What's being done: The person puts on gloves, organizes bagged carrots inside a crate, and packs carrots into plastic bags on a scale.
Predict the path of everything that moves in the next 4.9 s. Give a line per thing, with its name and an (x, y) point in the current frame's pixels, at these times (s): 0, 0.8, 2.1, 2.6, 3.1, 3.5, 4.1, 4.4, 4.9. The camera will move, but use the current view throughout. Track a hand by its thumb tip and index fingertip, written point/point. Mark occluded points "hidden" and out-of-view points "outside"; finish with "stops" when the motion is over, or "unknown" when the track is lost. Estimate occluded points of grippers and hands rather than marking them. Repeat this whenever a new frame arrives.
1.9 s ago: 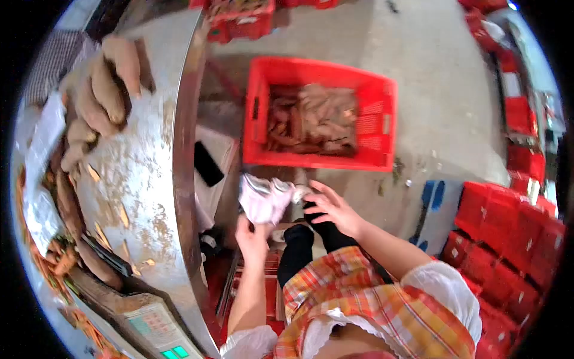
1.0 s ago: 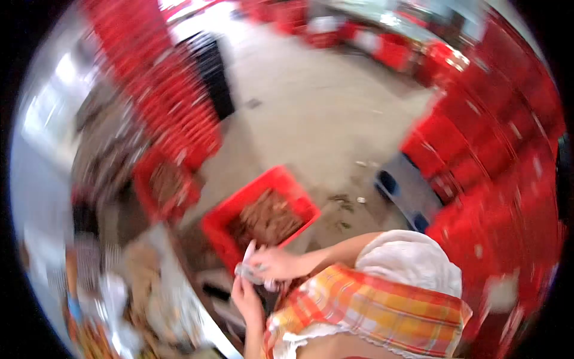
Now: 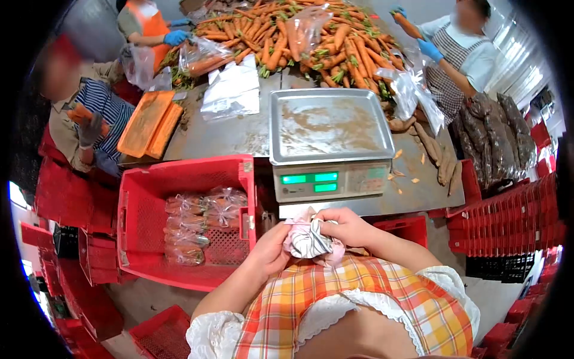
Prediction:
striped fabric work glove: (309, 239) (381, 81) (333, 93) stops
striped fabric work glove: hidden hidden hidden (307, 98) (305, 129) (333, 124) (355, 99) (361, 77) (361, 77)
pink rubber glove: (299, 229) (243, 154) (305, 95) (308, 119) (297, 158) (287, 142) (238, 121) (271, 93) (289, 108)
pink rubber glove: (332, 252) (397, 96) (350, 91) (307, 83) (300, 117) (291, 108) (228, 92) hidden hidden
left hand: (294, 220)/(307, 219) (230, 144)/(245, 137) (301, 72)/(306, 69) (296, 86)/(299, 84) (287, 117)/(301, 120) (274, 105)/(289, 106) (230, 83)/(250, 90) (269, 98)/(274, 94) (260, 106)/(265, 102)
right hand: (314, 232)/(313, 236) (393, 58)/(393, 65) (352, 63)/(338, 64) (324, 87)/(321, 81) (333, 88)/(331, 92) (370, 85)/(368, 87) (382, 76)/(381, 79) (365, 59)/(368, 48) (312, 101)/(304, 105)

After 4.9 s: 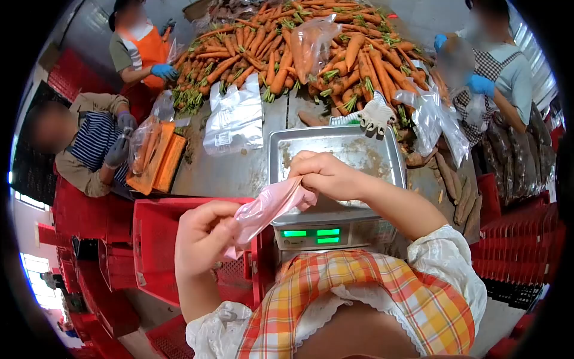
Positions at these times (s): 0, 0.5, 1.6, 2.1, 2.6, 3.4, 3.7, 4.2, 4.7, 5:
pink rubber glove: (272, 205) (274, 215) (264, 235) (266, 212) (282, 214) (223, 196) (225, 198) (241, 155) (252, 116) (264, 115)
pink rubber glove: hidden hidden (231, 272) (286, 269) (276, 260) (243, 243) (229, 235) (255, 225) (283, 213) hidden
left hand: (233, 219)/(241, 206) (253, 211)/(257, 192) (245, 243)/(241, 234) (279, 228)/(293, 221) (279, 241)/(284, 236) (211, 174)/(217, 177) (210, 179)/(211, 182) (245, 184)/(248, 188) (276, 168)/(268, 172) (248, 139)/(242, 132)
right hand: (303, 182)/(294, 187) (295, 196)/(287, 207) (271, 262)/(238, 210) (287, 257)/(292, 249) (271, 218)/(263, 208) (242, 188)/(234, 182) (248, 214)/(243, 204) (231, 149)/(227, 151) (236, 123)/(230, 116) (233, 123)/(247, 113)

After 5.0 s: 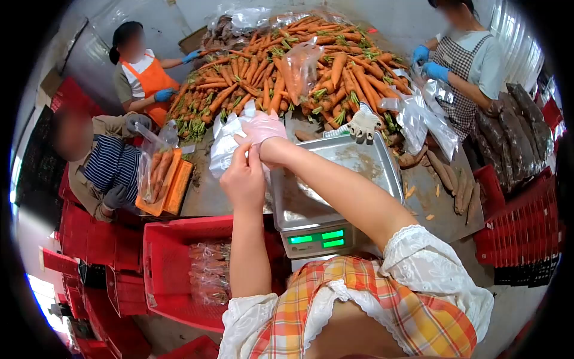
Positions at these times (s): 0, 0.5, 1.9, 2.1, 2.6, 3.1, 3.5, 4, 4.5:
pink rubber glove: (264, 129) (277, 110) (335, 135) (348, 132) (348, 141) (354, 159) (334, 190) (324, 204) (323, 201)
pink rubber glove: hidden hidden (271, 155) (291, 145) (293, 151) (306, 170) (290, 197) (289, 180) (282, 161)
left hand: (252, 148)/(247, 143) (291, 142)/(288, 140) (227, 155)/(224, 140) (258, 186)/(257, 161) (431, 326)/(457, 298) (278, 165)/(278, 144) (278, 167)/(276, 158) (283, 198)/(310, 194) (278, 188)/(293, 179)
right hand: (237, 140)/(249, 131) (287, 63)/(239, 74) (284, 135)/(285, 142) (299, 118)/(299, 128) (305, 119)/(296, 125) (318, 130)/(306, 136) (298, 234)/(267, 151) (288, 205)/(276, 194) (296, 191)/(287, 197)

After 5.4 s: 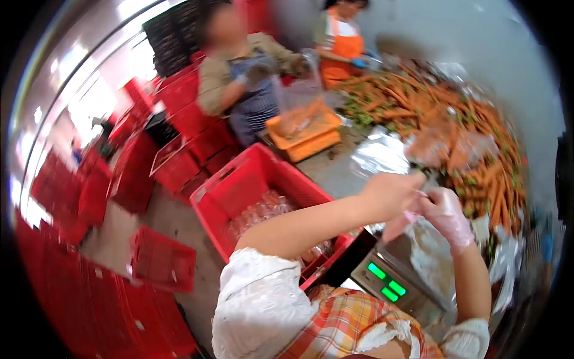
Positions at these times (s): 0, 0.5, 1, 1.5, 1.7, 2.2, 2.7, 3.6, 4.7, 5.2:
striped fabric work glove: (482, 231) (482, 231) (482, 231) (482, 231) (482, 231) (482, 231) (482, 231) (492, 207) (431, 206) (423, 213)
pink rubber glove: (448, 215) (432, 197) (437, 209) (437, 214) (443, 207) (447, 200) (423, 207) (497, 236) (452, 238) (439, 235)
pink rubber glove: (401, 222) (412, 166) (424, 177) (434, 158) (445, 153) (438, 156) (468, 160) (447, 207) (401, 210) (395, 211)
left hand: (411, 202)/(411, 191) (411, 185)/(408, 184) (425, 178)/(431, 182) (440, 143)/(446, 148) (447, 130)/(458, 130) (451, 181)/(449, 151) (479, 124)/(481, 110) (471, 196)/(468, 204) (424, 194)/(430, 200) (418, 192)/(430, 202)
right hand: (420, 197)/(427, 205) (407, 184)/(409, 186) (431, 179)/(431, 181) (430, 183)/(427, 190) (433, 177)/(433, 181) (442, 172)/(440, 173) (425, 175)/(422, 168) (494, 213)/(491, 208) (451, 207)/(452, 211) (431, 207)/(426, 205)

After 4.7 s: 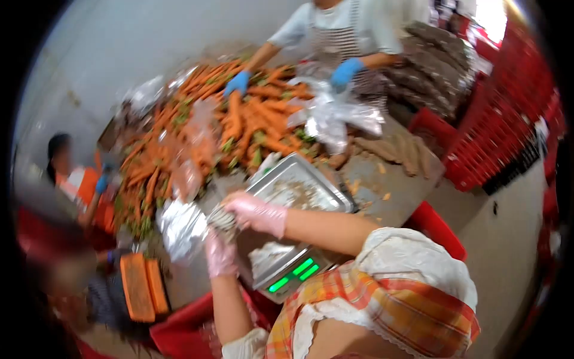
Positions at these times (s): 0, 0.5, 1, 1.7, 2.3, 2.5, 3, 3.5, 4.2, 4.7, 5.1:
striped fabric work glove: (267, 165) (267, 165) (267, 165) (267, 165) (267, 165) (267, 165) (259, 172) (206, 201) (202, 259) (215, 267) (204, 286)
striped fabric work glove: (222, 221) (222, 238) (203, 241) (203, 233) (212, 224) (210, 218) (207, 251) (219, 263) (244, 284) (252, 287) (237, 304)
pink rubber glove: (258, 214) (249, 229) (250, 192) (247, 217) (265, 184) (268, 181) (275, 152) (254, 170) (255, 238) (245, 254) (226, 262)
pink rubber glove: (220, 252) (211, 272) (196, 275) (204, 270) (202, 275) (198, 274) (184, 258) (189, 266) (228, 288) (231, 288) (217, 308)
left hand: (211, 221)/(220, 214) (200, 241)/(214, 229) (183, 241)/(197, 226) (183, 239)/(196, 223) (190, 241)/(202, 229) (191, 240)/(195, 235) (182, 227)/(184, 243) (190, 238)/(190, 242) (224, 258)/(224, 252) (213, 266)/(215, 253) (197, 281)/(209, 272)
right hand: (225, 208)/(228, 210) (217, 232)/(213, 237) (211, 195)/(211, 195) (212, 232)/(211, 230) (230, 174)/(229, 177) (233, 174)/(232, 176) (271, 162)/(267, 158) (222, 183)/(215, 185) (222, 250)/(220, 244) (214, 250)/(218, 254) (197, 259)/(199, 265)

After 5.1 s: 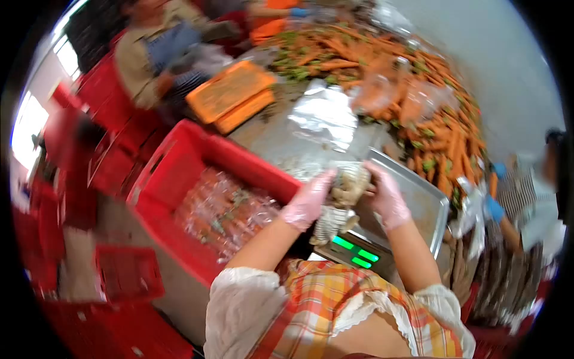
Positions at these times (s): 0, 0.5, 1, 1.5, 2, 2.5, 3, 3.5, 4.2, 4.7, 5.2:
striped fabric work glove: (348, 184) (439, 157) (475, 172) (484, 178) (482, 178) (509, 183) (505, 167) (522, 198) (538, 196) (551, 201) (534, 189)
striped fabric work glove: (330, 223) (337, 217) (355, 214) (354, 214) (349, 204) (365, 183) (377, 164) (377, 120) (381, 170) (393, 183) (404, 196)
pink rubber glove: (387, 197) (408, 194) (423, 185) (427, 183) (422, 188) (434, 176) (442, 167) (445, 185) (486, 184) (484, 194) (480, 190)
pink rubber glove: (308, 201) (315, 195) (331, 196) (332, 194) (331, 178) (350, 165) (354, 149) (369, 149) (370, 137) (410, 177) (387, 158)
left hand: (335, 169)/(350, 177) (340, 157)/(353, 167) (361, 165)/(368, 173) (368, 168)/(370, 172) (367, 163)/(368, 161) (376, 167)/(400, 154) (386, 124)/(395, 127) (401, 123)/(408, 131) (390, 133)/(409, 128) (442, 186)/(447, 179) (420, 145)/(422, 139)
right hand: (367, 162)/(366, 168) (394, 157)/(381, 159) (402, 158)/(398, 156) (416, 147)/(410, 149) (395, 168)/(390, 159) (409, 148)/(404, 155) (440, 130)/(432, 128) (422, 162)/(420, 158) (469, 153)/(470, 149) (479, 157)/(465, 141) (481, 158)/(477, 145)

